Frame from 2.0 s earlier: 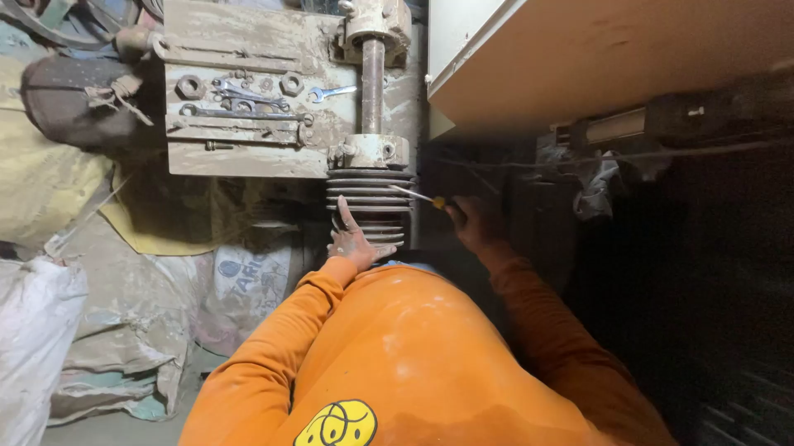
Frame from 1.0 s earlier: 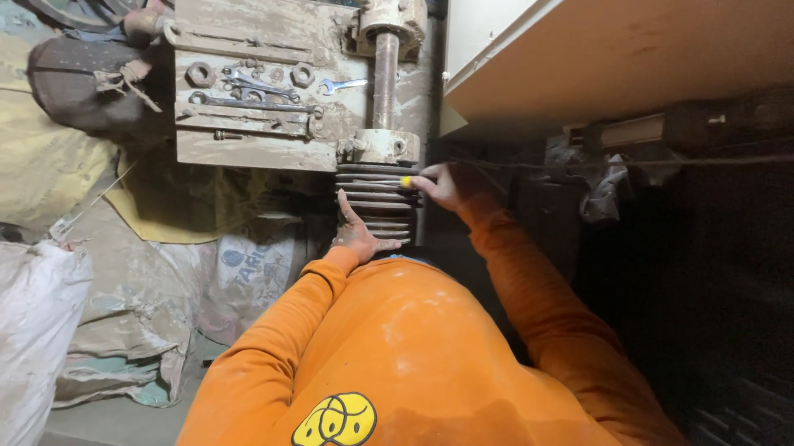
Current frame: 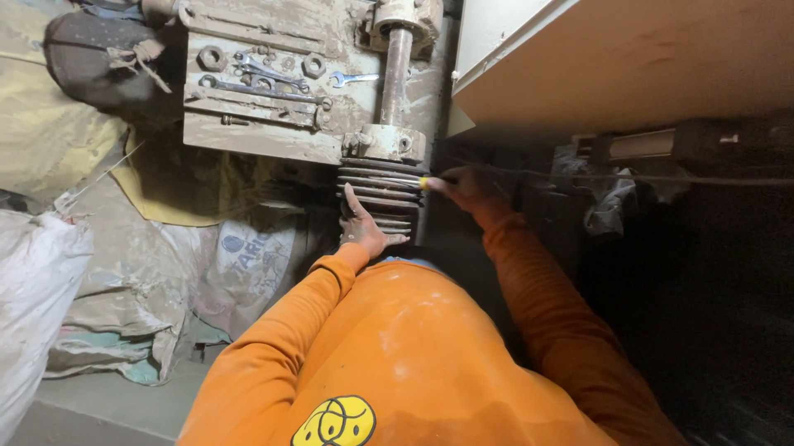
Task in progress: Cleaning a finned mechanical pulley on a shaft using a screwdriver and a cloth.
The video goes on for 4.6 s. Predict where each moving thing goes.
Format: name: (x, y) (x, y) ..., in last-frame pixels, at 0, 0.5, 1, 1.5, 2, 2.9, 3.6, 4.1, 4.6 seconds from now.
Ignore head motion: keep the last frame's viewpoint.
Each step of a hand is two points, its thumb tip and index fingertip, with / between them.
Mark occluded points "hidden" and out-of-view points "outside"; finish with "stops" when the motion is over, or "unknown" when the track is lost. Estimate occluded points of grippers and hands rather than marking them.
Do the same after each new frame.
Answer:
screwdriver with yellow and grey handle: (423, 182) (485, 206) (460, 200) (448, 197) (436, 198) (465, 204) (439, 197) (438, 198) (483, 196)
left hand: (404, 239)/(339, 184) (372, 237)/(326, 186) (404, 233)/(341, 181) (392, 236)/(332, 186) (366, 235)/(324, 191) (398, 238)/(333, 193) (410, 240)/(344, 186) (404, 241)/(341, 189) (399, 239)/(336, 183)
right hand: (431, 186)/(437, 185) (487, 206)/(488, 209) (470, 201)/(472, 199) (456, 199)/(463, 198) (442, 197)/(448, 202) (472, 206)/(481, 207) (447, 195)/(458, 205) (446, 196)/(456, 204) (494, 201)/(503, 202)

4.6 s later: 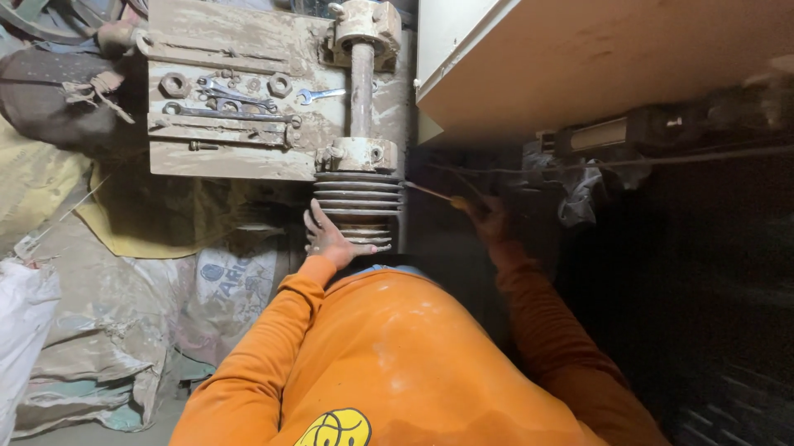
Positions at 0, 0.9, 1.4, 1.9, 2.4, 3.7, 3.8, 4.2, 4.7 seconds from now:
screwdriver with yellow and grey handle: (455, 201) (436, 184) (434, 142) (431, 176) (428, 173) (424, 177) (429, 173) (431, 165) (429, 166)
finned metal pulley on a shaft: (359, 208) (380, 209) (392, 216) (392, 221) (393, 221) (392, 220) (395, 216) (392, 207) (381, 211)
left hand: (374, 249)/(307, 198) (380, 224)/(329, 205) (372, 230)/(347, 212) (373, 233)/(343, 208) (375, 234)/(347, 203) (376, 232)/(349, 209) (378, 232)/(351, 208) (381, 238)/(346, 210) (395, 250)/(351, 186)
right hand: (466, 205)/(475, 205) (441, 190)/(449, 183) (438, 147)/(452, 152) (434, 168)/(452, 167) (434, 178)/(447, 176) (430, 183)/(442, 182) (435, 179)/(443, 174) (438, 159)/(455, 154) (434, 170)/(446, 167)

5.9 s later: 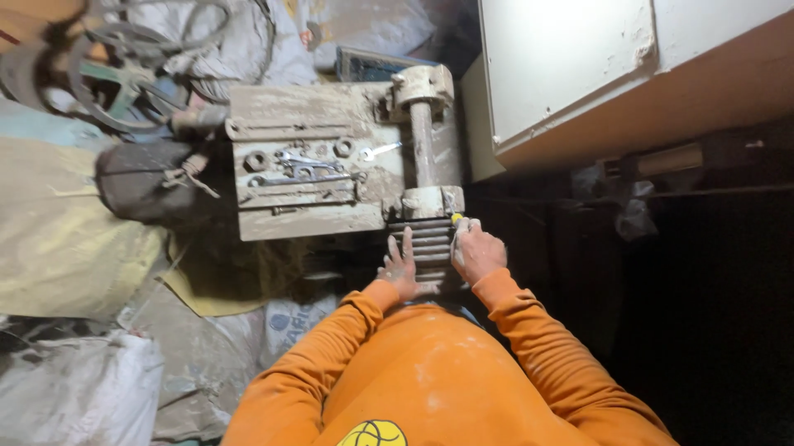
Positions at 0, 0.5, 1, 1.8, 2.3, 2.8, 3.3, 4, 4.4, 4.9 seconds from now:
screwdriver with yellow and grey handle: (455, 218) (440, 201) (484, 262) (445, 248) (485, 254) (533, 252) (445, 240) (447, 249) (487, 253) (459, 259)
finned metal pulley on a shaft: (424, 250) (414, 238) (410, 251) (411, 248) (412, 255) (419, 253) (408, 247) (402, 254) (403, 257) (407, 261)
left hand: (437, 291)/(405, 228) (436, 278)/(404, 218) (429, 279)/(378, 229) (433, 292)/(371, 266) (448, 306)/(388, 269) (406, 297)/(377, 271) (437, 285)/(372, 267) (394, 291)/(359, 268) (426, 303)/(372, 270) (427, 307)/(376, 280)
right hand: (461, 240)/(466, 227) (443, 221)/(449, 218) (492, 270)/(493, 261) (451, 255)/(460, 246) (493, 259)/(499, 252) (530, 255)/(531, 256) (450, 244)/(458, 241) (455, 252)/(466, 250) (493, 257)/(507, 253) (468, 262)/(485, 260)

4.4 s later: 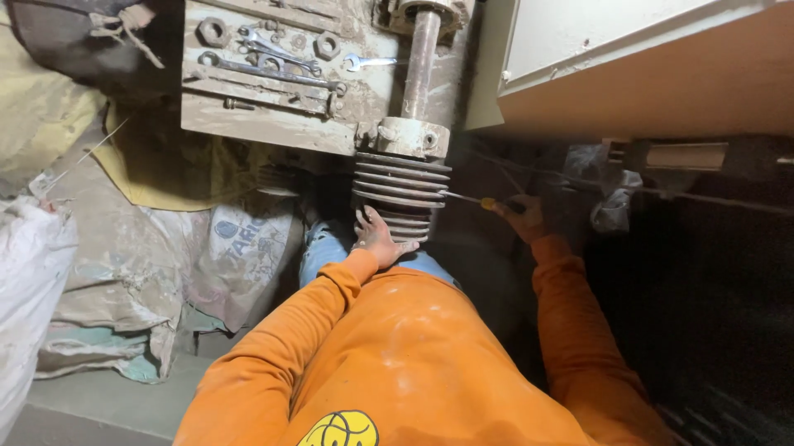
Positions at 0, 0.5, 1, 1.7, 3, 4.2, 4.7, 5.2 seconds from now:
screwdriver with yellow and grey handle: (486, 203) (463, 207) (481, 226) (461, 226) (483, 232) (471, 225) (491, 193) (504, 172)
finned metal pulley on a shaft: (399, 193) (402, 197) (409, 205) (438, 213) (411, 198) (432, 164) (427, 138) (444, 139)
left hand: (419, 246)/(365, 203) (419, 251)/(367, 213) (403, 250)/(368, 231) (423, 241)/(438, 177) (204, 295)/(171, 295) (431, 145)/(453, 119) (397, 123)/(425, 102) (445, 159)/(454, 99)
right hand: (494, 208)/(506, 206) (473, 212)/(489, 213) (492, 232)/(504, 231) (465, 235)/(478, 245) (490, 241)/(484, 240) (467, 235)/(476, 229) (489, 202)/(491, 196) (510, 180)/(508, 174)

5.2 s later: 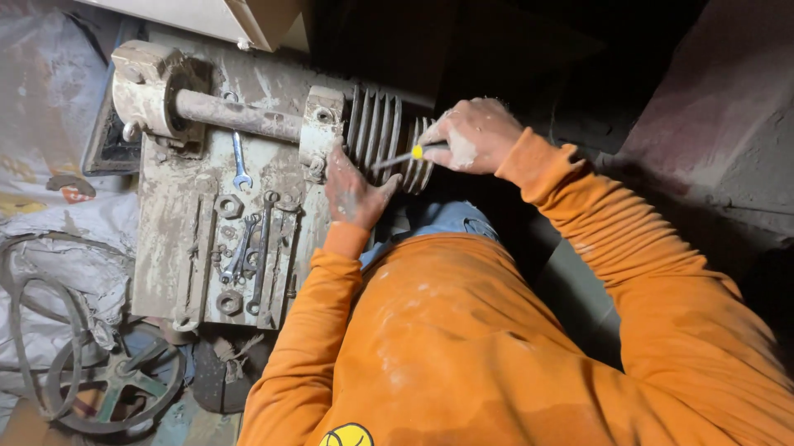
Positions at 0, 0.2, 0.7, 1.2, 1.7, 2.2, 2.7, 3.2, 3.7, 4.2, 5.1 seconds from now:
screwdriver with yellow and grey handle: (417, 152) (448, 68) (441, 161) (414, 165) (419, 92) (412, 94) (434, 150) (440, 171) (457, 95) (458, 104) (493, 86)
finned metal pulley on a shaft: (386, 139) (386, 127) (394, 132) (393, 137) (393, 140) (397, 128) (401, 149) (397, 131) (407, 118) (409, 132) (410, 131)
left hand: (394, 176)/(336, 143) (393, 174)/(338, 137) (395, 180)/(335, 144) (394, 187)/(340, 148) (392, 187)/(342, 148) (396, 187)/(347, 153) (411, 184)/(350, 140) (398, 182)/(357, 146) (412, 179)/(354, 141) (413, 173)/(359, 134) (367, 196)/(346, 188)
right hand: (427, 154)/(425, 141) (455, 76)/(463, 59) (449, 184)/(444, 161) (426, 170)/(424, 157) (436, 108)/(443, 100) (427, 106)/(442, 106) (442, 165)/(444, 154) (452, 176)/(453, 162) (457, 103)/(477, 83) (461, 118)/(480, 105) (500, 92)/(520, 78)

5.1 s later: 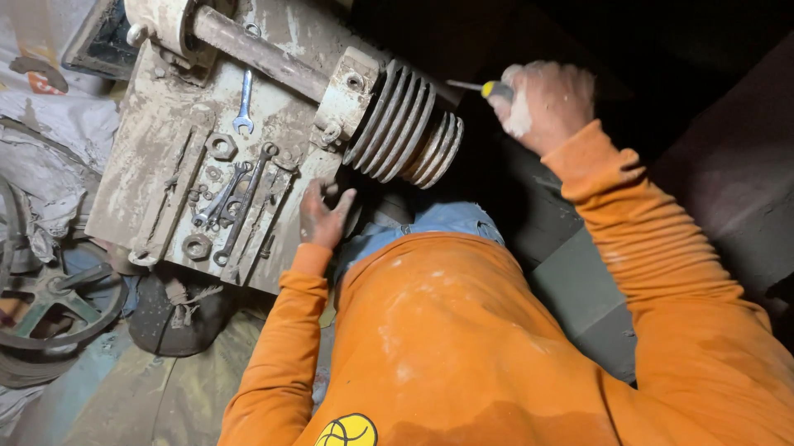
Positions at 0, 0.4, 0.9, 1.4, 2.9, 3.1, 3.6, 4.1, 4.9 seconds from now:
screwdriver with yellow and grey handle: (488, 89) (433, 176) (410, 167) (417, 178) (434, 180) (404, 185) (383, 199) (389, 209) (437, 182)
finned metal pulley on a shaft: (402, 128) (402, 128) (402, 128) (391, 154) (372, 158) (372, 170) (368, 165) (371, 173) (403, 149)
left hand: (352, 190)/(331, 181) (315, 207)/(309, 212) (333, 210)/(325, 207) (328, 165)/(348, 163) (366, 175)/(364, 137) (368, 168)/(364, 138) (354, 176)/(353, 142) (371, 162)/(361, 136) (335, 199)/(327, 192)
right hand: (494, 96)/(514, 84) (439, 184)/(455, 171) (420, 177)/(424, 159) (426, 187)/(435, 170) (438, 200)/(442, 176) (405, 206)/(411, 191) (389, 229)/(389, 215) (394, 242)/(393, 210) (434, 217)/(445, 213)

